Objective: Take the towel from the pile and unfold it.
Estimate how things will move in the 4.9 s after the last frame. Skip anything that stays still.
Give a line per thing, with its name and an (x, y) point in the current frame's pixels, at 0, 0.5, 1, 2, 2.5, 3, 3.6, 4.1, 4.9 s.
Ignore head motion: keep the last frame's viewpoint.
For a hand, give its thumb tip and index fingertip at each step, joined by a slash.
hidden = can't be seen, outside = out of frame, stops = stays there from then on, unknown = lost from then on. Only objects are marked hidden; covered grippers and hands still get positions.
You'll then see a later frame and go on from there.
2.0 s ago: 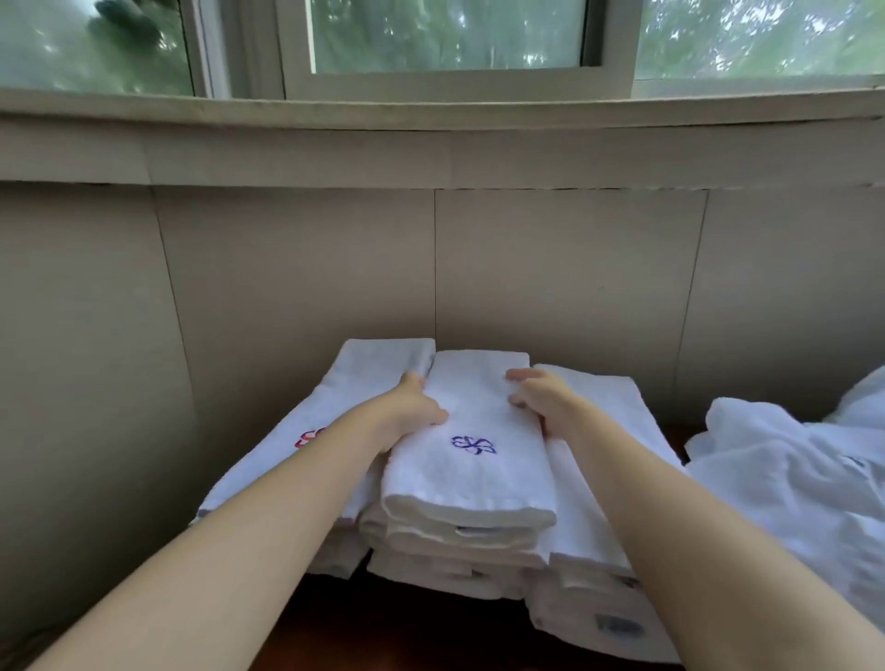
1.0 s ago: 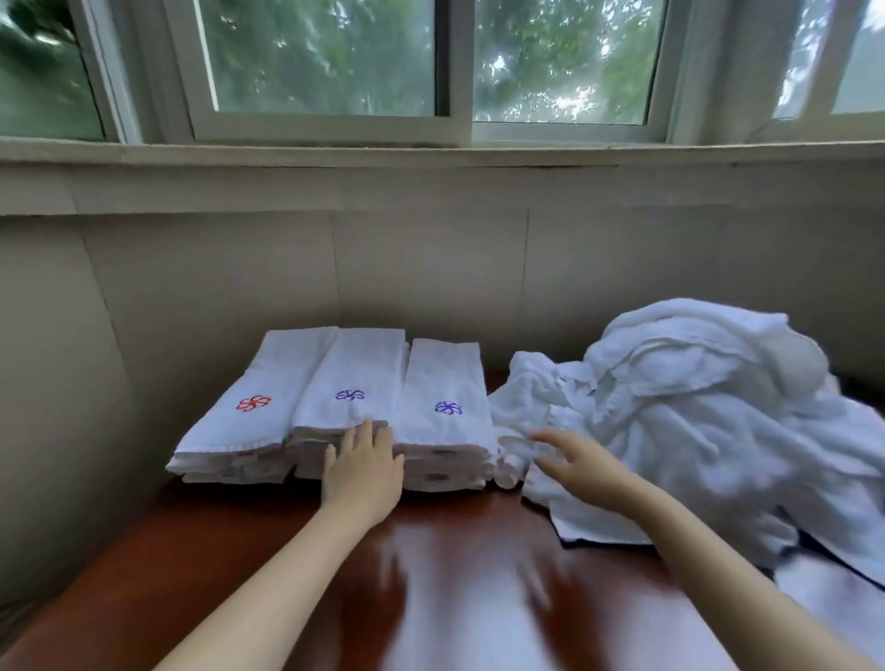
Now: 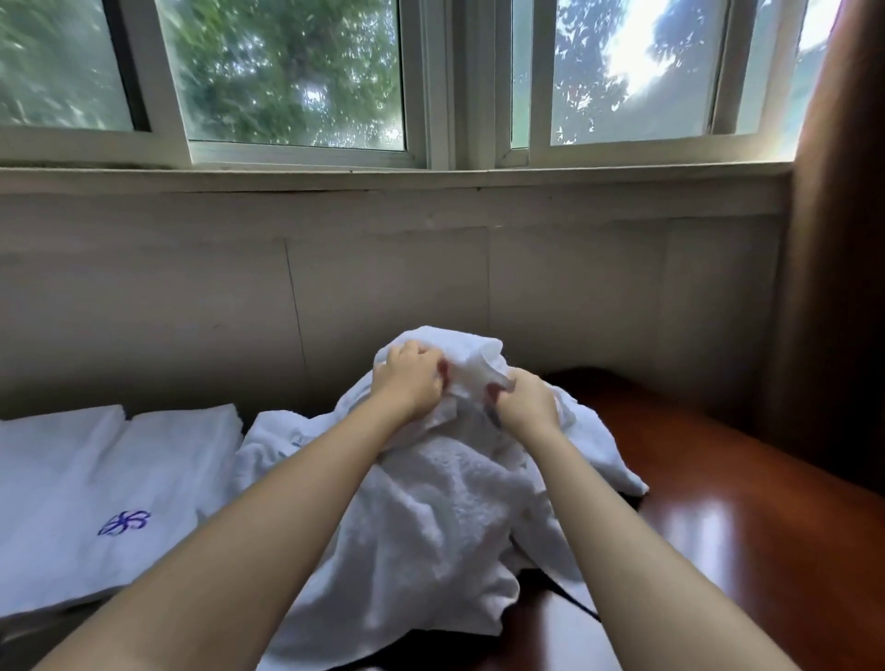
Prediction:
white towel with red flower: (456, 371) (377, 436) outside outside outside outside outside outside outside
left hand: (438, 371)/(438, 362) (331, 451)/(321, 471) outside outside outside outside outside outside outside
right hand: (500, 389)/(498, 388) (398, 470)/(412, 506) outside outside outside outside outside outside outside

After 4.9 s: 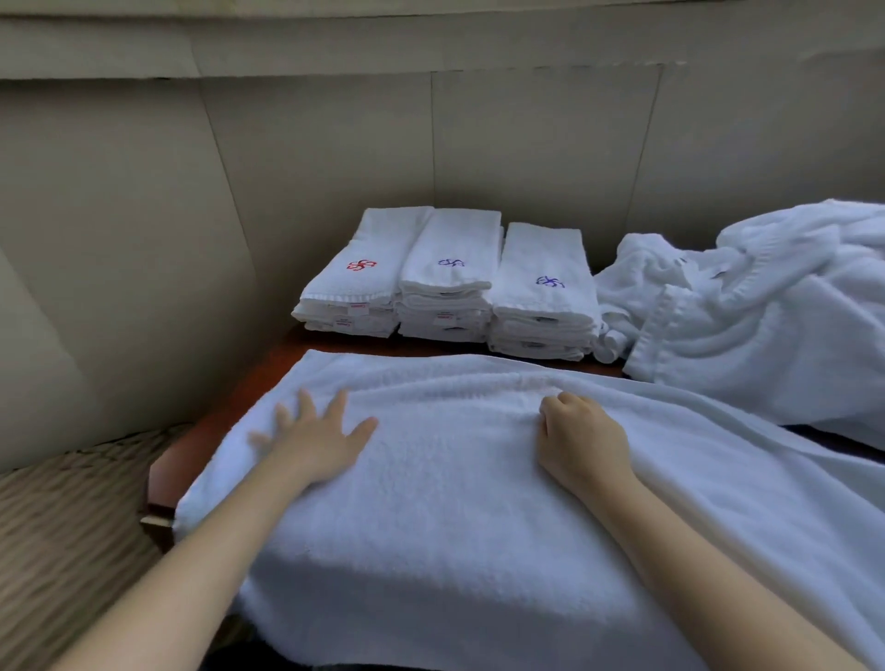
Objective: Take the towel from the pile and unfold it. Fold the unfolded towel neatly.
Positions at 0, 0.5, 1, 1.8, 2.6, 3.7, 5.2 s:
white towel with red flower: (512, 505) (565, 512) (580, 510) (586, 466) (570, 522) (530, 504) (544, 500)
left hand: (369, 415)/(339, 387) (506, 413)/(481, 385) (426, 366)/(438, 341) (319, 288)/(318, 278) (275, 412)/(287, 416) (410, 392)/(388, 383) (443, 386)/(402, 367)
right hand: (551, 414)/(552, 424) (792, 489)/(814, 462) (871, 456)/(853, 415) outside (774, 517)/(770, 462) (529, 477)/(532, 441) (652, 436)/(652, 407)

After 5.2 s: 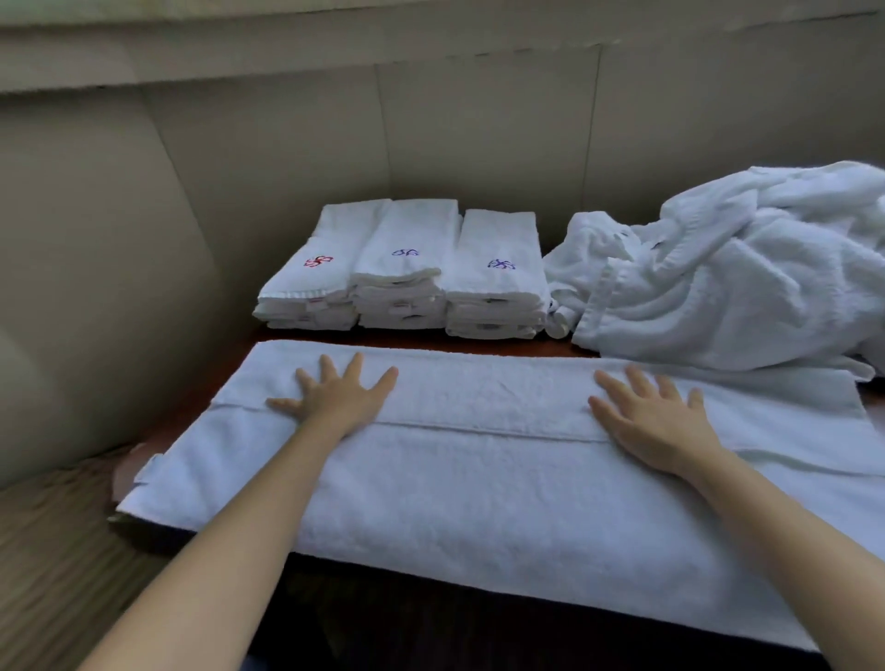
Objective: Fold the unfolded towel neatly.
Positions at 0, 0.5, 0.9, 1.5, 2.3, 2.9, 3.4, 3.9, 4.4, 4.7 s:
white towel with red flower: (498, 470) (478, 464) (495, 416) (489, 386) (525, 410) (541, 424) (543, 426) (523, 421) (595, 428) (646, 432)
left hand: (396, 372)/(359, 357) (311, 564)/(347, 471) (183, 415)/(221, 403) (270, 333)/(263, 352) (613, 393)/(620, 371) (613, 374)/(618, 366) (439, 357)/(418, 339) (262, 373)/(211, 376) (427, 312)/(428, 303) (597, 422)/(591, 420)
right hand: (592, 401)/(596, 375) (453, 627)/(433, 529) (538, 423)/(513, 382) (561, 345)/(586, 333) (737, 437)/(729, 436) outside (529, 409)/(539, 381) (462, 405)/(470, 368) (554, 304)/(513, 331) (607, 387)/(595, 379)

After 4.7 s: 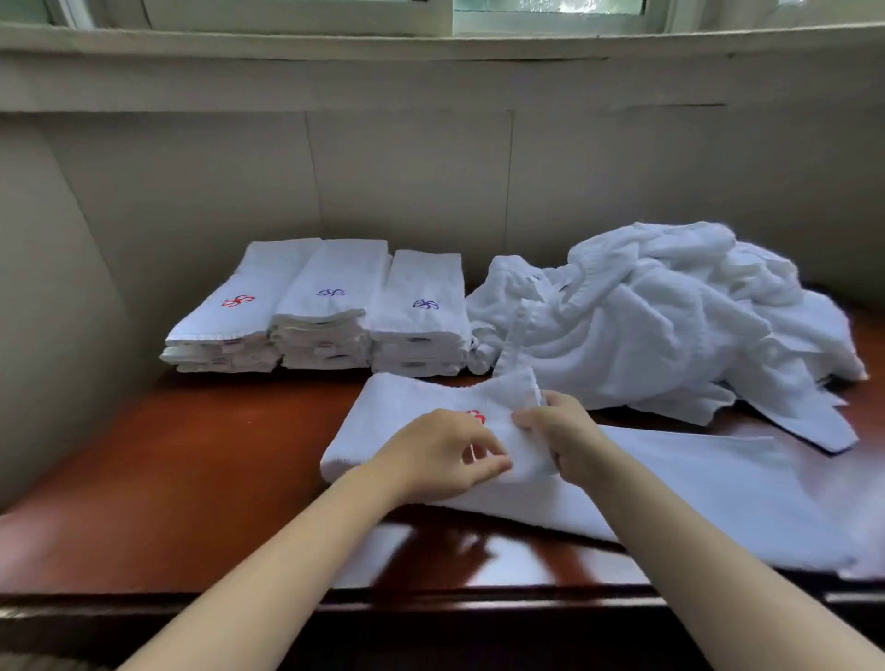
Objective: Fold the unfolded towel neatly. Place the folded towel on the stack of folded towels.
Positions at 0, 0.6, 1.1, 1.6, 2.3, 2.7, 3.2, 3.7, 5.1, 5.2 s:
white towel with red flower: (553, 463) (617, 475) (603, 474) (576, 458) (532, 515) (504, 501) (436, 359) (421, 283) stops
left hand: (507, 458)/(504, 455) (506, 440)/(455, 410) (475, 436)/(483, 425) (457, 402)/(418, 367) (444, 424)/(431, 395) (439, 427)/(436, 385) (383, 295)/(387, 243) (396, 273)/(385, 279) (438, 334)/(442, 310) (460, 330)/(461, 310)
right hand: (519, 422)/(509, 414) (776, 478)/(777, 482) (760, 475)/(783, 487) (641, 441)/(646, 419) (551, 419)/(535, 406) (516, 448)/(497, 397) (470, 333)/(466, 240) (442, 261)/(450, 257) (515, 334)/(505, 314) (569, 316)/(556, 305)

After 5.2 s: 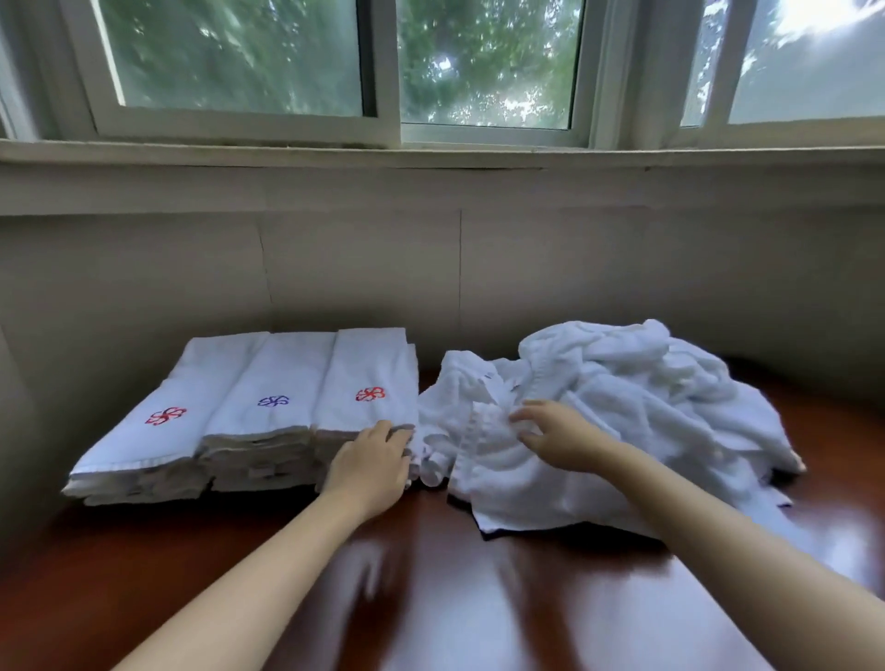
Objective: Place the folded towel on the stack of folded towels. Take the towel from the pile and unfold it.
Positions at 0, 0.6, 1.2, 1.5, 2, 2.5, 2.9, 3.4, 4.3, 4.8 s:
white towel with red flower: (588, 357) (594, 364) (616, 382) (603, 407) (541, 496) (485, 551) (498, 550) (497, 553) (437, 626) (366, 571)
left hand: (408, 449)/(411, 422) (553, 395)/(523, 371) (571, 447)/(575, 426) (518, 472)/(534, 458) (469, 463)/(504, 492) (320, 531)/(346, 564) (306, 517)/(342, 540) (283, 549)/(279, 477) (409, 628)/(387, 626) (259, 512)/(246, 508)
right hand: (519, 431)/(507, 416) (628, 427)/(635, 387) (650, 394)/(653, 334) (649, 387)/(648, 395) (539, 480)/(527, 439) (521, 643)/(505, 550) (537, 533)/(546, 542) (531, 553)/(545, 569) outside/(443, 596) (585, 526)/(583, 537)

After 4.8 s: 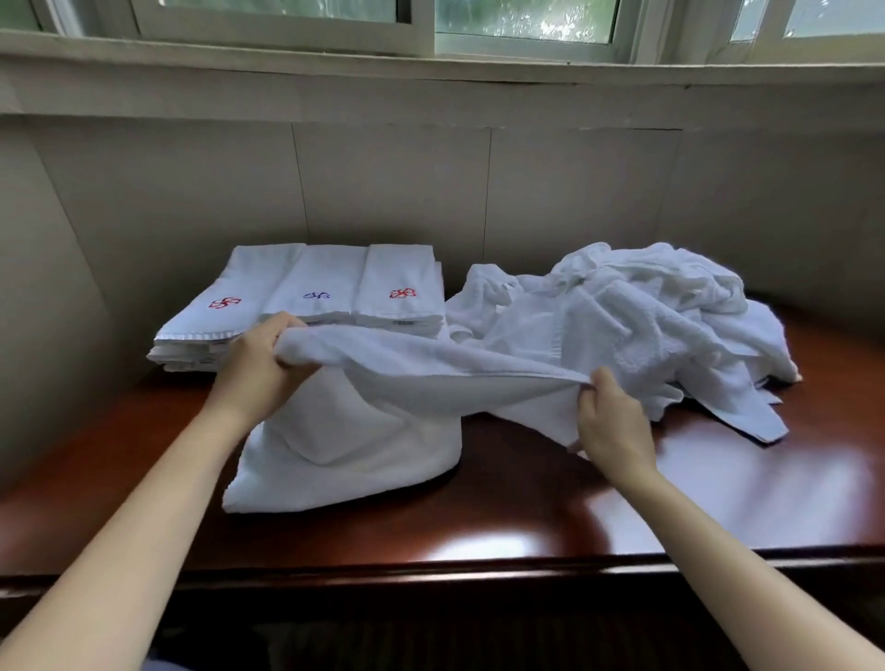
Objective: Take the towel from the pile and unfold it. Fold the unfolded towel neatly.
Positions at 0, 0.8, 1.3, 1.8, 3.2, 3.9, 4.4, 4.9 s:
white towel with red flower: (408, 394) (448, 249) (396, 471) (397, 487) (394, 456) (412, 503) (364, 457) (384, 492)
left hand: (319, 355)/(310, 348) (121, 116)/(53, 28) (343, 417)/(324, 377) (325, 420)/(318, 421) (225, 333)/(227, 336) (168, 431)/(227, 396) (142, 313)/(160, 304) (118, 443)/(149, 403)
right hand: (588, 386)/(586, 394) outside (495, 386)/(510, 360) (496, 410)/(506, 423) (513, 351)/(503, 338) (416, 440)/(401, 417) (449, 337)/(434, 325) (411, 477)/(409, 466)

